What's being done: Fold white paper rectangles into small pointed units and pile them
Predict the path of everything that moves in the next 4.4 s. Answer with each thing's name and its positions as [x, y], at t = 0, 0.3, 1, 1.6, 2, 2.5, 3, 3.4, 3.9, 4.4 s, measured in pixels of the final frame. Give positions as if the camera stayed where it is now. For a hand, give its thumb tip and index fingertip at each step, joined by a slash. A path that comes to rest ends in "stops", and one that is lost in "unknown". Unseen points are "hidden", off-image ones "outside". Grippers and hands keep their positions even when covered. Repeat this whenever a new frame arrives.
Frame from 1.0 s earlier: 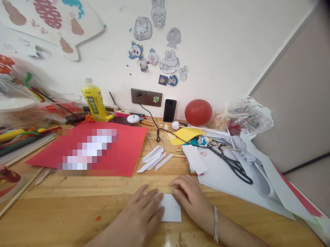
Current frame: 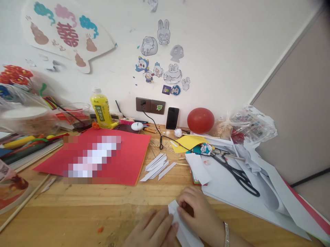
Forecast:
white paper being folded: [183, 228] [183, 231] [183, 233] [185, 237] [185, 238] [185, 237] [179, 239] [175, 240] [175, 242] [177, 243]
left hand: [169, 236]/[175, 224] [163, 235]/[171, 219] [163, 245]/[172, 223] outside/[173, 224] outside/[172, 223] outside/[173, 223] [166, 221]/[167, 219] [160, 218]/[164, 233] [158, 221]/[167, 230] [165, 235]/[168, 222]
right hand: [183, 208]/[181, 212] [181, 208]/[175, 212] [180, 205]/[177, 215] [173, 210]/[174, 215] [175, 209]/[173, 214] [176, 211]/[175, 213] [173, 209]/[171, 216] [173, 210]/[173, 219] [172, 212]/[171, 220] [173, 218]/[169, 216]

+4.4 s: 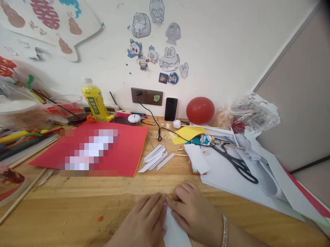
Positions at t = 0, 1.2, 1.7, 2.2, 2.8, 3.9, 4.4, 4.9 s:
white paper being folded: [175, 228] [176, 226] [176, 229] [177, 231] [177, 228] [165, 211] [168, 208] [167, 207]
left hand: [164, 221]/[167, 209] [169, 223]/[166, 214] [170, 223]/[166, 214] [171, 226]/[168, 211] [172, 226]/[168, 211] unknown
right hand: [171, 205]/[167, 204] [171, 198]/[171, 207] [171, 207]/[173, 216] [169, 203]/[172, 210] [176, 206]/[174, 209] [175, 217]/[175, 223] [173, 221]/[176, 221] [174, 224]/[176, 220]

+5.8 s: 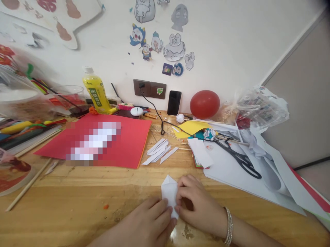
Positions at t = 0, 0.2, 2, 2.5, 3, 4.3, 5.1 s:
white paper being folded: [170, 197] [169, 197] [181, 208] [181, 203] [184, 209] stops
right hand: [179, 207]/[180, 208] [179, 206]/[180, 207] [183, 181]/[189, 187] [184, 193]/[184, 193] [178, 186]/[176, 192] [180, 185]/[178, 191] [180, 184]/[179, 192]

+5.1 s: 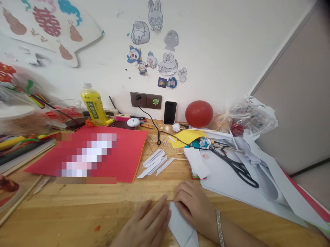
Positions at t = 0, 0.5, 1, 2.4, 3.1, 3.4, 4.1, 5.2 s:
white paper being folded: [182, 226] [182, 228] [182, 228] [183, 229] [183, 231] [182, 231] [181, 227] [165, 206]
left hand: [159, 238]/[171, 216] [155, 239]/[170, 216] [159, 243]/[171, 215] outside/[172, 217] outside/[173, 216] outside/[173, 218] [157, 243]/[171, 214] [155, 208]/[151, 219]
right hand: [178, 198]/[176, 207] [175, 198]/[176, 208] [175, 208]/[171, 208] [174, 207]/[173, 205] [174, 208]/[172, 205] [173, 209]/[172, 209] [183, 205]/[181, 209] [174, 207]/[179, 214]

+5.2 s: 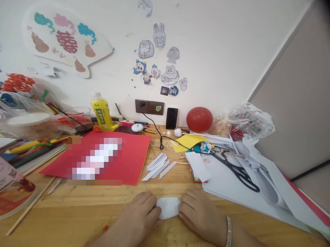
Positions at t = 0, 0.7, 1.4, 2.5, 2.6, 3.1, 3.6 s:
white paper being folded: [168, 208] [169, 205] [169, 206] [168, 203] [169, 203] [169, 200] [171, 203]
left hand: [159, 210]/[155, 220] [154, 211]/[157, 221] [154, 208]/[155, 216] [154, 212]/[165, 213] [156, 216]/[169, 214] unknown
right hand: [178, 210]/[182, 216] [181, 211]/[179, 217] [181, 210]/[182, 213] [176, 211]/[170, 218] [174, 212]/[169, 219] [176, 211]/[165, 205] [186, 212]/[186, 217]

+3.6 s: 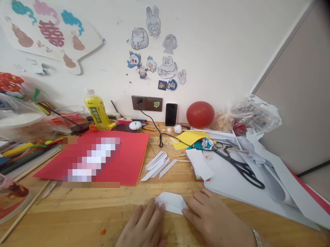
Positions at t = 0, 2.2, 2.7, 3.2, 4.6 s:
white paper being folded: [172, 203] [173, 202] [174, 218] [171, 213] [169, 209]
right hand: [188, 213]/[187, 218] [182, 212]/[176, 206] [180, 210]/[170, 212] [180, 212]/[180, 216] [183, 209]/[184, 211]

